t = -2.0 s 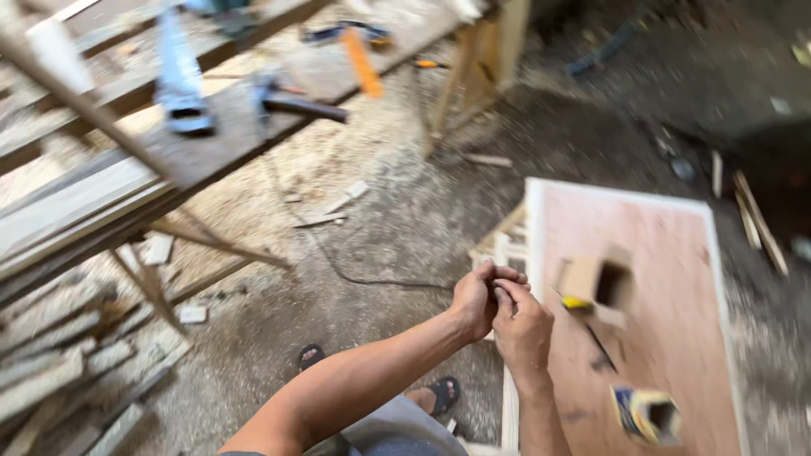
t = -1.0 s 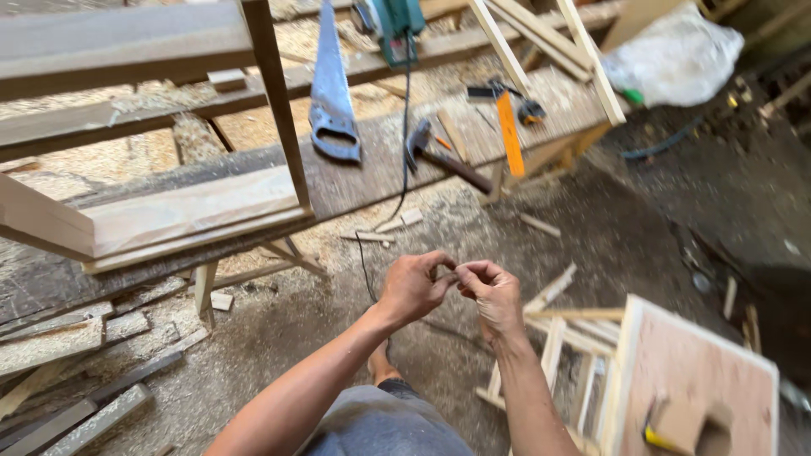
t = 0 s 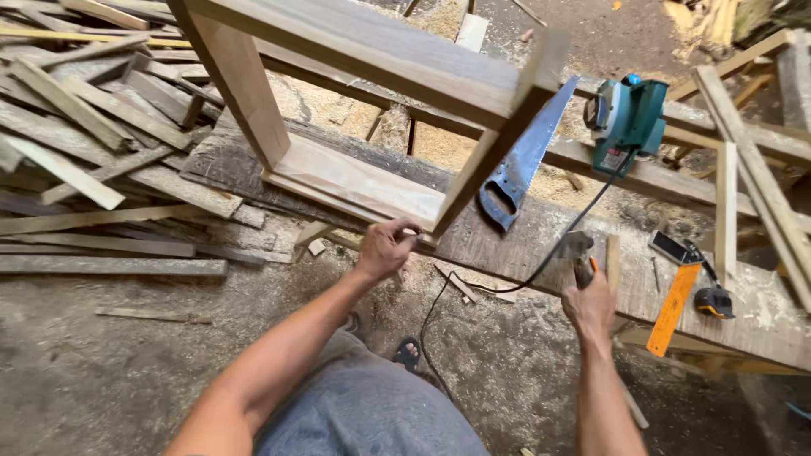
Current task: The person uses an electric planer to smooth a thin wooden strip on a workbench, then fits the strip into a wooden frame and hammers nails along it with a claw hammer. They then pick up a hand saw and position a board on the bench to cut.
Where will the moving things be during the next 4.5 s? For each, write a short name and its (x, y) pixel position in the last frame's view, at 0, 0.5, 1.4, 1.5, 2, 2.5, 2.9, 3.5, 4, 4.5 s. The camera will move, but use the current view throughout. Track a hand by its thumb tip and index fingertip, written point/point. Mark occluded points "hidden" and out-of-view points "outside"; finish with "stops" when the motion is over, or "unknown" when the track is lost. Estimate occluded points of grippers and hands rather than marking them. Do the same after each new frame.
claw hammer: (580, 261) (491, 295) (449, 249) (459, 252) (440, 259) (442, 253) (422, 216) (382, 202) (375, 189) (360, 190)
bunch of small nails: hidden hidden hidden hidden hidden hidden (390, 212) (357, 219) (333, 210) hidden
left hand: (412, 236)/(418, 236) (431, 239)/(434, 237) (431, 235)/(443, 228) (425, 224)/(438, 207) (413, 201)/(427, 197) (409, 194)/(428, 188) (391, 199)/(399, 185) (362, 199)/(368, 184) (336, 217)/(343, 210) (305, 185)/(310, 185)
right hand: (577, 286)/(587, 269) (462, 301)/(462, 301) (431, 255)/(442, 248) (437, 256)/(445, 244) (429, 263)/(441, 252) (430, 253)/(436, 252) (385, 218)/(402, 210) (347, 210)/(361, 197) (337, 197)/(350, 191) (330, 191)/(341, 198)

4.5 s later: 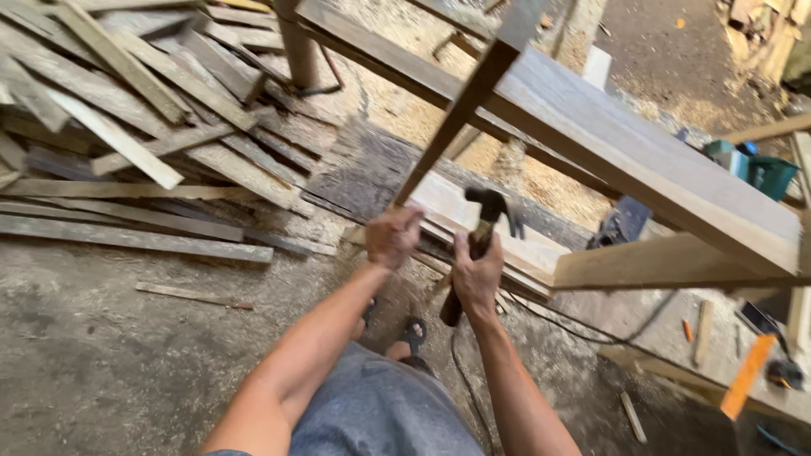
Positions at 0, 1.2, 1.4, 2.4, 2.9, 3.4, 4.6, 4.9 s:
claw hammer: (482, 233) (437, 224) (463, 229) (474, 239) (483, 245) (490, 246) (448, 234) (450, 238)
left hand: (419, 216)/(423, 216) (406, 210)/(399, 186) (406, 211)/(402, 190) (433, 233)/(437, 220) (447, 239)/(449, 229) (448, 262)/(451, 258) (420, 209)/(419, 215) (404, 219)/(408, 204)
right hand: (457, 234)/(466, 241) (438, 230)/(437, 222) (443, 231)/(443, 222) (446, 250)/(463, 240) (457, 253)/(470, 243) (461, 260)/(477, 254) (441, 241)/(440, 239) (448, 241)/(450, 229)

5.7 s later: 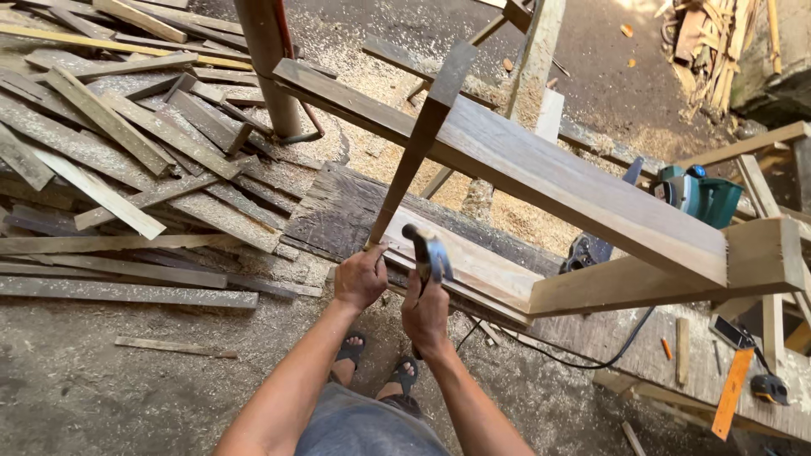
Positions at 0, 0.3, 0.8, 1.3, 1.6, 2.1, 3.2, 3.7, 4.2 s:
claw hammer: (426, 263) (413, 262) (465, 270) (483, 280) (501, 287) (526, 297) (540, 332) (537, 329) (528, 324)
bunch of small nails: hidden hidden (421, 273) (448, 293) (455, 298) (481, 300) hidden hidden (468, 275)
left hand: (379, 258)/(386, 244) (380, 255)/(387, 243) (413, 253)/(431, 242) (453, 276)/(460, 260) (453, 275)/(469, 278) (484, 297)/(487, 296) (495, 302)/(510, 291) (493, 273)/(506, 266) (475, 259)/(485, 248)
right hand: (413, 269)/(413, 266) (408, 268)/(413, 260) (434, 279)/(451, 267) (457, 289)/(468, 281) (476, 292)/(485, 286) (498, 298)/(509, 298) (538, 327)/(539, 307) (521, 326)/(524, 319) (512, 323)/(515, 323)

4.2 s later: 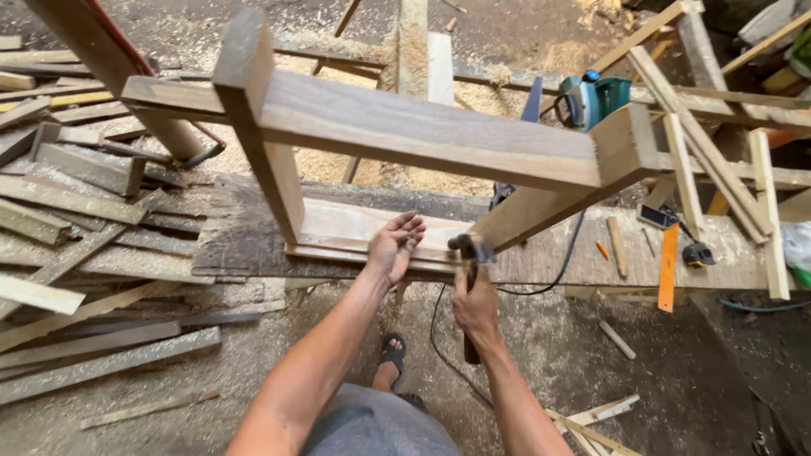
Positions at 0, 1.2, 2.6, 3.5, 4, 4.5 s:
claw hammer: (471, 269) (444, 249) (402, 257) (437, 257) (452, 259) (457, 265)
bunch of small nails: (405, 241) (409, 265) hidden (407, 267) hidden hidden
left hand: (407, 224)/(414, 209) (413, 265)/(415, 262) (366, 246)/(369, 237) (406, 254)/(413, 236) (418, 273)/(421, 275) (411, 254)/(415, 253)
right hand: (456, 273)/(461, 272) (419, 262)/(425, 255) (394, 268)/(392, 271) (411, 266)/(419, 258) (425, 273)/(439, 260) (448, 271)/(447, 275)

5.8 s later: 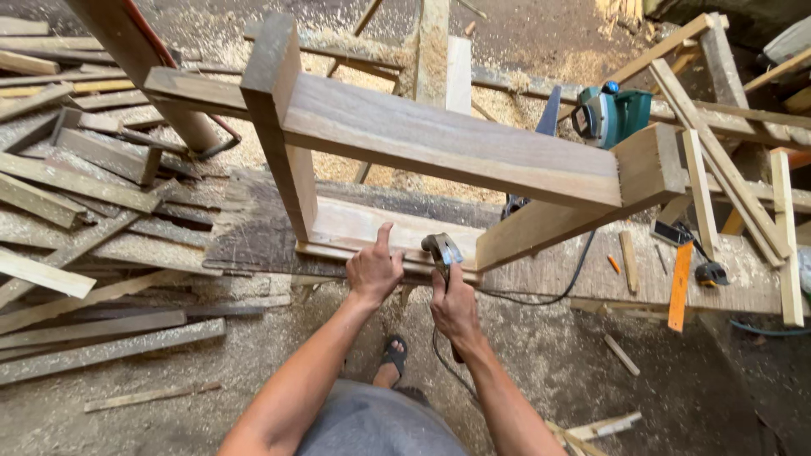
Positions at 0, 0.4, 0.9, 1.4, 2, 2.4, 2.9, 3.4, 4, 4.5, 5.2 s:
claw hammer: (444, 263) (452, 271) (407, 259) (405, 265) (447, 280) (475, 305) (562, 342) outside outside outside outside
left hand: (400, 255)/(388, 228) (383, 246)/(373, 213) (344, 204)/(351, 190) (345, 206)/(355, 197) (388, 266)/(392, 276) (382, 272)/(387, 272) (471, 302)/(473, 303) (637, 410)/(644, 433) outside outside outside
right hand: (438, 275)/(441, 271) (437, 277)/(443, 268) (403, 269)/(403, 252) (395, 269)/(397, 267) (437, 284)/(433, 296) (467, 309)/(463, 321) (554, 346)/(546, 348) outside outside outside outside

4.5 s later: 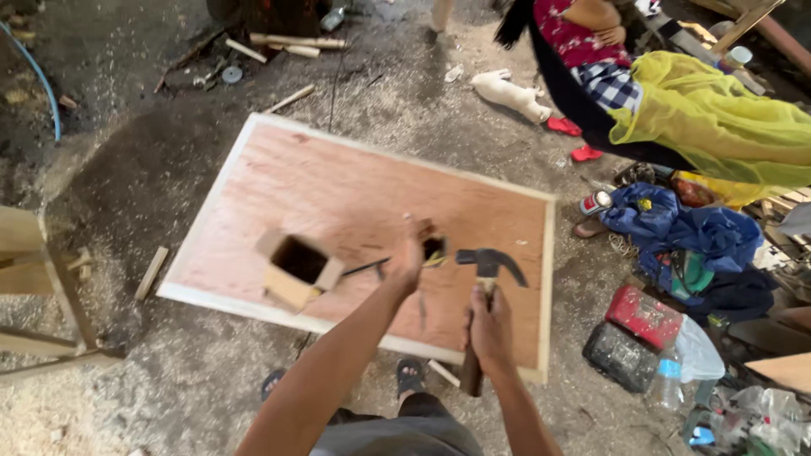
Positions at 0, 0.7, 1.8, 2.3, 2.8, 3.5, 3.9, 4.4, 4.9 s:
claw hammer: (485, 286) (459, 292) hidden hidden hidden hidden hidden hidden hidden
left hand: (407, 210)/(436, 213) (385, 277)/(393, 264) outside outside outside outside outside outside outside
right hand: (477, 287)/(476, 299) (464, 311)/(466, 288) outside outside outside outside outside outside outside

